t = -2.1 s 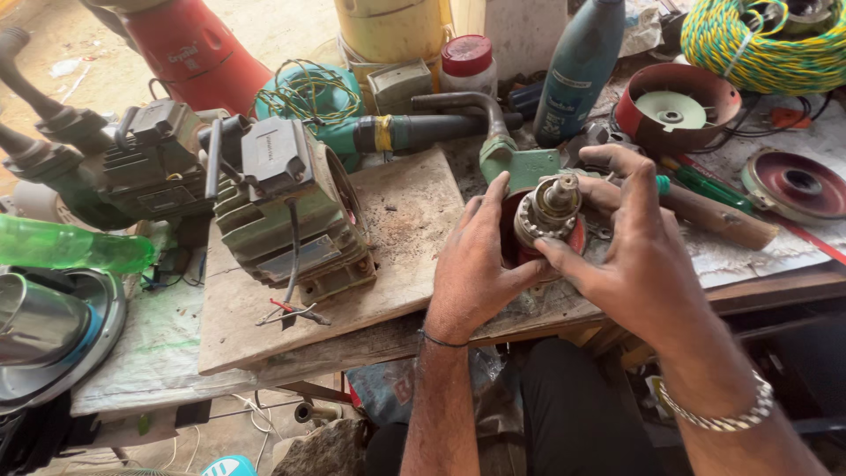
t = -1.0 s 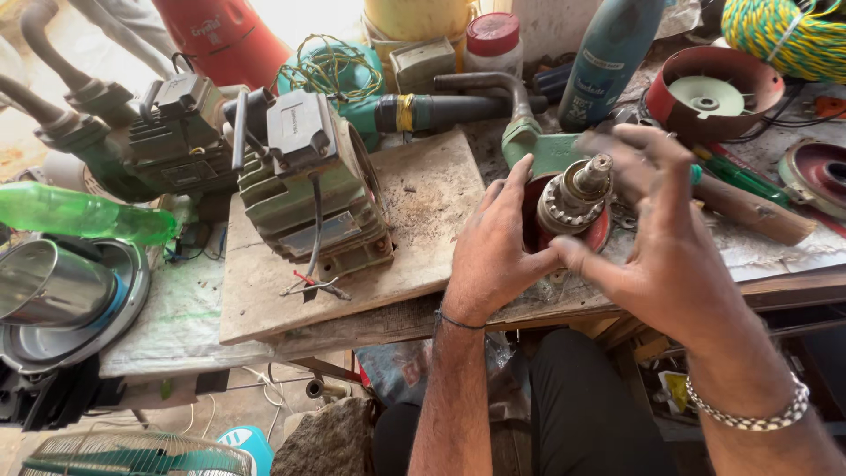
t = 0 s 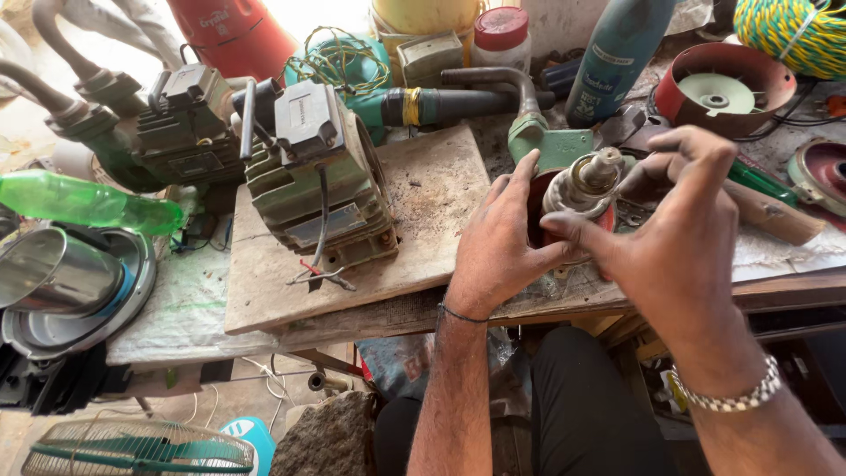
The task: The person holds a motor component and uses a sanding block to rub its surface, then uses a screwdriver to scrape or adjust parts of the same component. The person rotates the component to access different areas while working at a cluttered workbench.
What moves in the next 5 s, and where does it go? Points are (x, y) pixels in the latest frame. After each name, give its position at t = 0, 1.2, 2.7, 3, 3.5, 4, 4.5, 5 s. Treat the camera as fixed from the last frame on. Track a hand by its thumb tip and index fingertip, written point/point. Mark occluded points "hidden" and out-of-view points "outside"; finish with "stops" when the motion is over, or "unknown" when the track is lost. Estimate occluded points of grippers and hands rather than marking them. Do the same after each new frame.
left hand: (584, 252)/(526, 148) (577, 248)/(524, 148) (581, 254)/(521, 152) (570, 252)/(520, 152) (568, 249)/(521, 149) (589, 254)/(523, 149) (583, 242)/(558, 165) (580, 229)/(538, 182)
right hand: (555, 215)/(660, 135) (544, 218)/(646, 135) (563, 210)/(636, 140) (565, 216)/(628, 143) (558, 220)/(634, 138) (573, 215)/(657, 92) (623, 218)/(627, 114) (720, 104)/(747, 51)

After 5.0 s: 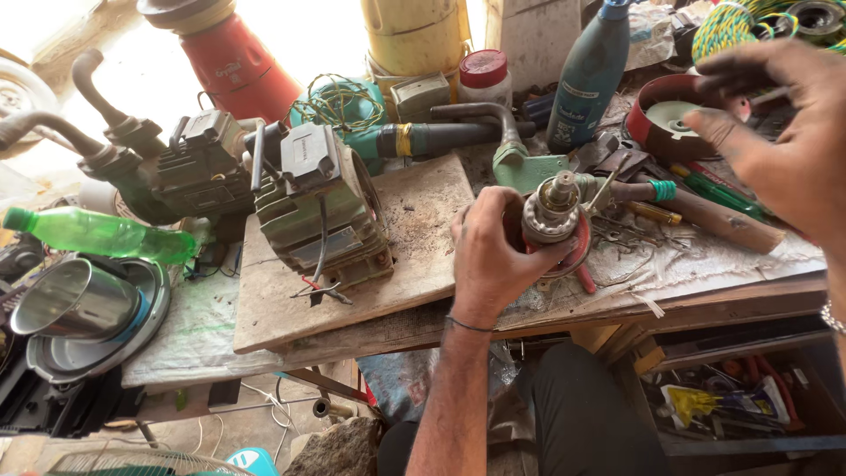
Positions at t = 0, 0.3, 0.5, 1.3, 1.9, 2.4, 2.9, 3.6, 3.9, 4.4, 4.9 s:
dark brown sanding block: (620, 160) (620, 160) (634, 164) (602, 140) (583, 155) (597, 152) (570, 146) (550, 150) (551, 173) (549, 209) (596, 113)
left hand: (567, 245)/(524, 202) (573, 251)/(554, 192) (581, 240)/(518, 208) (587, 223)/(560, 191) (590, 227)/(564, 191) (583, 251)/(557, 189) (589, 229)/(560, 194) (600, 224)/(570, 190) (604, 223)/(567, 198) (600, 223)/(568, 188) (591, 226)/(562, 186)
right hand: (680, 128)/(699, 81) (678, 195)/(687, 168) (631, 171)/(619, 147) (624, 197)/(601, 135) (601, 179)/(562, 136) (618, 181)/(609, 121) (582, 159)/(577, 106) (549, 145)/(550, 115) (555, 175)/(557, 148) (579, 160)/(572, 131) (624, 91)/(627, 74)

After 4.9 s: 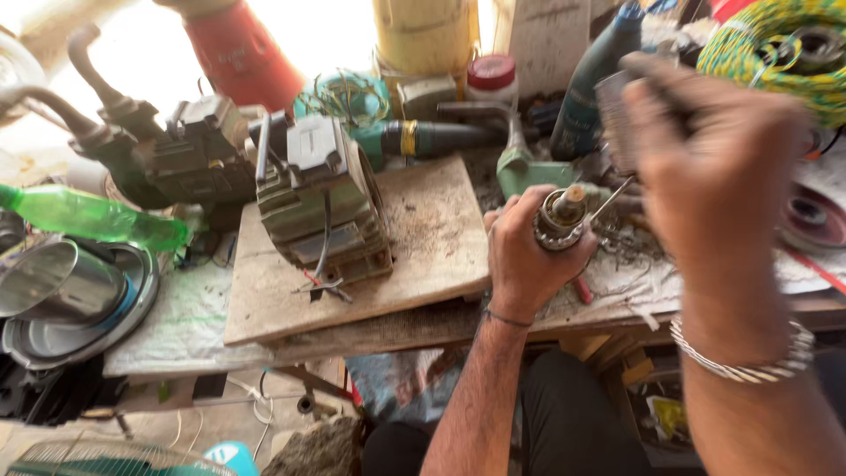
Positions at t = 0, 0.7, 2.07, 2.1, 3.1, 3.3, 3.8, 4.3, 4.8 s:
motor rotor with shaft and ball bearing in red pump housing: (560, 222) (557, 237) (562, 237) (562, 235) (558, 227) (558, 228) (552, 238) (544, 241) (543, 241)
dark brown sanding block: (621, 122) (586, 202) (611, 189) (613, 202) (613, 192) (663, 150) (612, 229) (574, 225) (572, 221)
left hand: (590, 235)/(564, 194) (596, 240)/(557, 212) (590, 239)/(558, 210) (588, 238)/(558, 211) (585, 232)/(556, 206) (585, 235)/(557, 207) (591, 243)/(531, 219) (592, 244)/(529, 227) (589, 246)/(529, 226)
right hand: (636, 103)/(639, 86) (618, 171)/(617, 159) (614, 192)/(616, 164) (617, 185)/(619, 156) (637, 154)/(630, 135) (672, 138)/(677, 119) (626, 192)/(624, 160) (612, 172)/(613, 139) (604, 185)/(599, 153)

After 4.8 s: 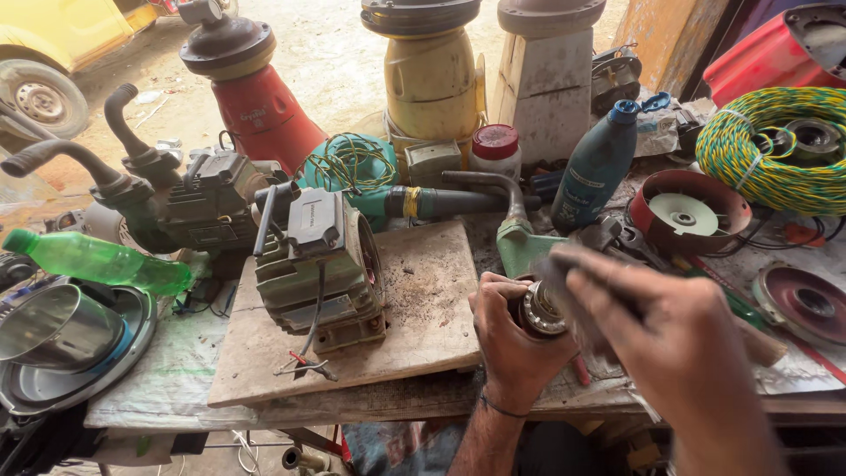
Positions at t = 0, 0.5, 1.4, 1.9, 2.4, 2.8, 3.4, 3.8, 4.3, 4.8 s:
motor rotor with shaft and ball bearing in red pump housing: (542, 309) (543, 301) (520, 301) (522, 302) (521, 300) (515, 296) stops
dark brown sanding block: (568, 297) (655, 270) (571, 316) (588, 332) (553, 328) (547, 314) (537, 324) (523, 345) (521, 340) (534, 337)
left hand: (589, 318)/(527, 294) (585, 309)/(528, 280) (519, 330)/(518, 272) (529, 336)/(517, 274) (538, 337)/(512, 255) (528, 321)/(510, 266) (537, 320)/(513, 291) (531, 322)/(508, 284) (523, 324)/(503, 269) (523, 326)/(507, 268)
right hand: (601, 265)/(596, 232) (680, 254)/(692, 218) (560, 327)/(566, 302) (580, 332)/(591, 316) (540, 342)/(570, 293) (533, 351)/(573, 284) (532, 369)/(554, 301) (546, 357)/(561, 296) (538, 359)/(559, 297) (548, 353)/(564, 279)

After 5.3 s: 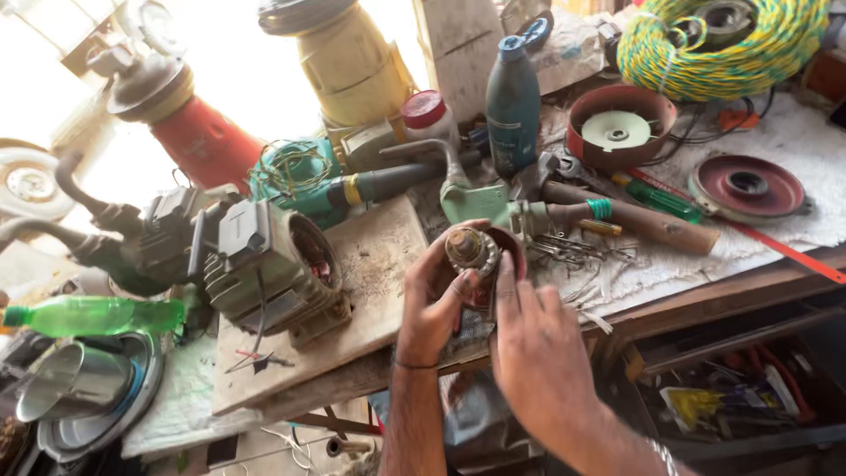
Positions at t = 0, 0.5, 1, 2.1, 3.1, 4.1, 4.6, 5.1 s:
dark brown sanding block: (497, 288) (503, 291) (503, 287) (509, 275) (560, 253) (524, 262) (520, 278) (522, 282)
left hand: (480, 274)/(473, 226) (492, 266)/(471, 232) (474, 262)/(458, 243) (473, 266)/(458, 244) (476, 263)/(458, 235) (467, 267)/(454, 222) (472, 270)/(456, 233) (480, 269)/(465, 232)
right hand: (510, 307)/(518, 239) (515, 314)/(518, 243) (512, 299)/(520, 230) (518, 306)/(515, 228) (582, 286)/(567, 239) (520, 271)/(539, 252) (493, 306)/(517, 242) (513, 304)/(518, 255)

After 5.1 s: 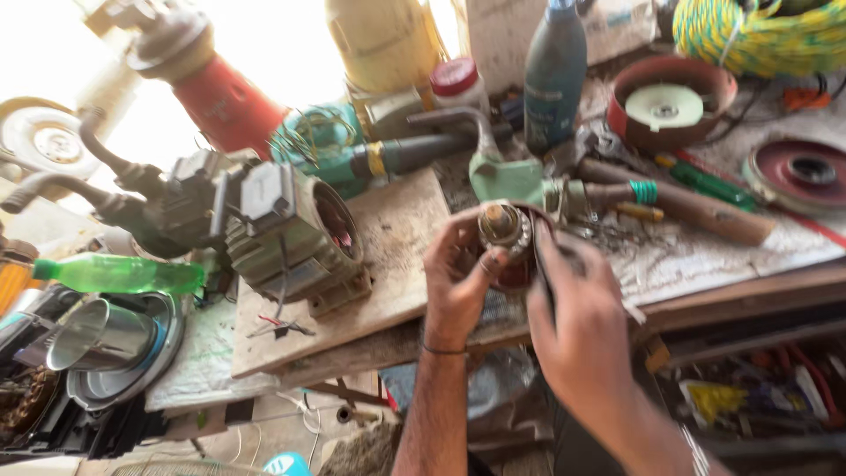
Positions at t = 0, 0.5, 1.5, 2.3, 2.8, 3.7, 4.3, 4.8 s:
dark brown sanding block: (549, 264) (552, 252) (553, 242) (560, 242) (543, 257) (527, 271) (527, 238) (530, 260)
right hand: (538, 286)/(546, 236) (569, 279)/(562, 242) (532, 256)/(535, 226) (542, 251)/(557, 211) (521, 277)/(548, 218) (518, 298)/(538, 227) (524, 274)/(530, 212) (525, 284)/(539, 219)

